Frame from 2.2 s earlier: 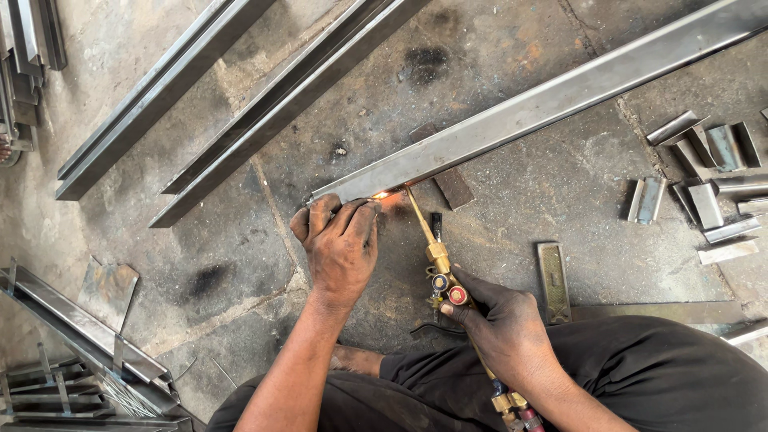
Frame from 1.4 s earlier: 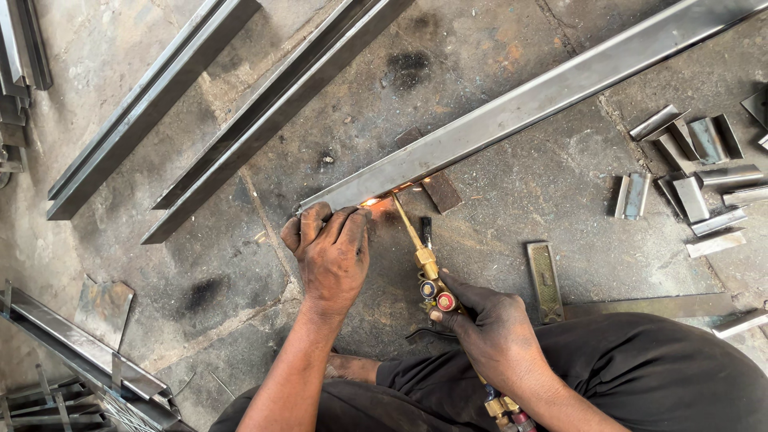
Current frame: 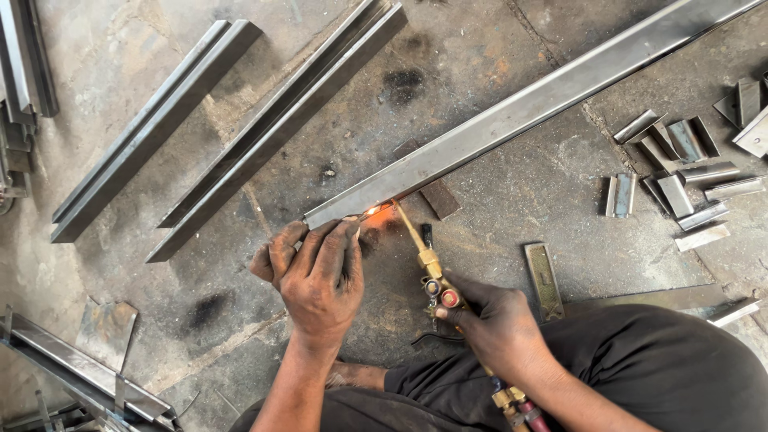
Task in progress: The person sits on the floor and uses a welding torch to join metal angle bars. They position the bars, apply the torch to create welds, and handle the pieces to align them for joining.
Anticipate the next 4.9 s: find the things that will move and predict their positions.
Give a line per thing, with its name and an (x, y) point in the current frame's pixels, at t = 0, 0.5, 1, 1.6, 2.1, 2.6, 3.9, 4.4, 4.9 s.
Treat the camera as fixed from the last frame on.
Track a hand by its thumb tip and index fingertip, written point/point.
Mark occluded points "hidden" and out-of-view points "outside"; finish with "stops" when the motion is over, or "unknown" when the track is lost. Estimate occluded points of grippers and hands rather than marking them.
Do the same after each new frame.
brass welding torch: (430, 262) (446, 277) (375, 325) (370, 287) (376, 284) stops
thin filler wire: (359, 217) (233, 253) (273, 235) (317, 218) stops
left hand: (359, 233)/(349, 223) (221, 260)/(205, 256) (257, 243)/(255, 238) (297, 216)/(300, 213) (302, 222)/(302, 217) stops
right hand: (442, 311)/(448, 273) (466, 313)/(463, 315) (412, 378)/(402, 368) (381, 339)/(391, 300) (385, 336)/(404, 307) stops

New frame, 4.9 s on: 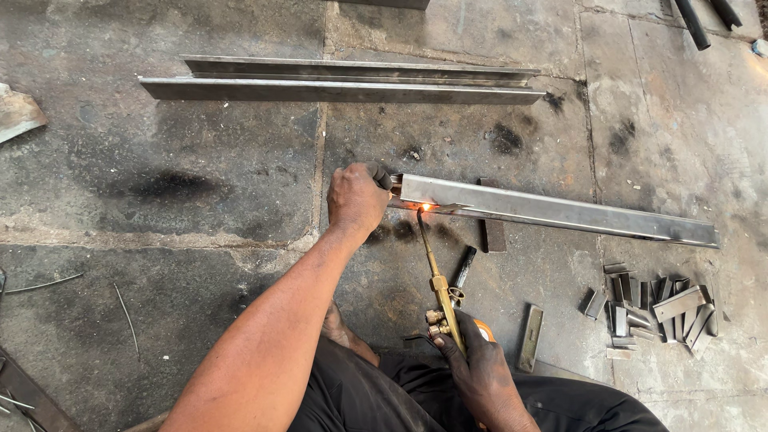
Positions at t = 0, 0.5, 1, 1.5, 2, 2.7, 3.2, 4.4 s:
brass welding torch: (439, 286) (439, 286) (437, 285) (437, 285) (430, 289) (434, 287) (436, 287) (414, 295)
right hand: (439, 337)/(449, 314) (439, 337)/(451, 313) (436, 338)/(453, 312) (439, 337)/(454, 312) (431, 345)/(443, 314) (434, 340)/(453, 310) (436, 339)/(453, 311) (421, 360)/(435, 317)

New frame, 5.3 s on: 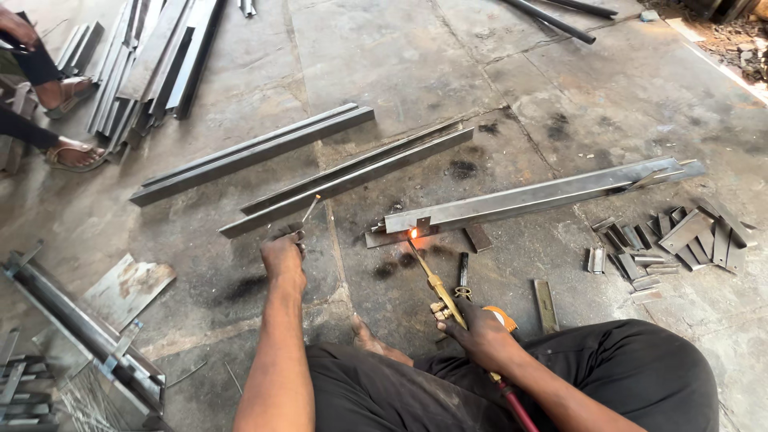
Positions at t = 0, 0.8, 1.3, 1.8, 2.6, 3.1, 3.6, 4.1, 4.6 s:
brass welding torch: (437, 284) (528, 214) (523, 222) (529, 205) (524, 210) (499, 223) (449, 218) (470, 218) (457, 221)
long steel channel with tabs: (534, 198) (534, 198) (534, 198) (540, 206) (536, 194) (483, 193) stops
thin filler wire: (308, 212) (322, 225) (360, 223) (359, 229) (359, 238) (333, 203) (374, 199) (387, 206) (389, 207)
left hand: (296, 236)/(300, 226) (352, 252)/(348, 242) (368, 259)/(359, 232) (375, 272)/(370, 260) (361, 255)/(364, 257) (344, 214)/(347, 217) (359, 213)/(356, 208) (377, 214)/(371, 213) (381, 215)/(376, 214)
right hand: (438, 326)/(451, 299) (523, 249)/(535, 215) (528, 252)/(538, 227) (531, 248)/(537, 217) (526, 253)/(532, 221) (503, 263)/(508, 231) (464, 255)/(467, 227) (484, 250)/(485, 225) (467, 249)/(469, 229)

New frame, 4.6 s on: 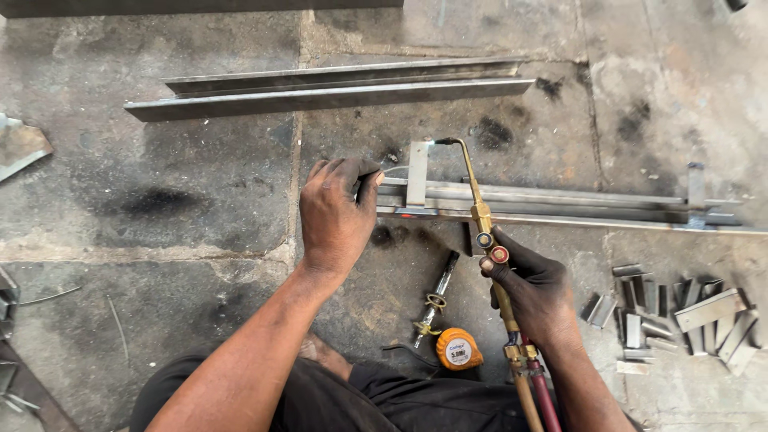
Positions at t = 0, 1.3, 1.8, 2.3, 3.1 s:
brass welding torch: (482, 216) (476, 219) (461, 220) stops
right hand: (482, 265)/(492, 231) (477, 269)/(488, 234) (462, 269)/(472, 234) stops

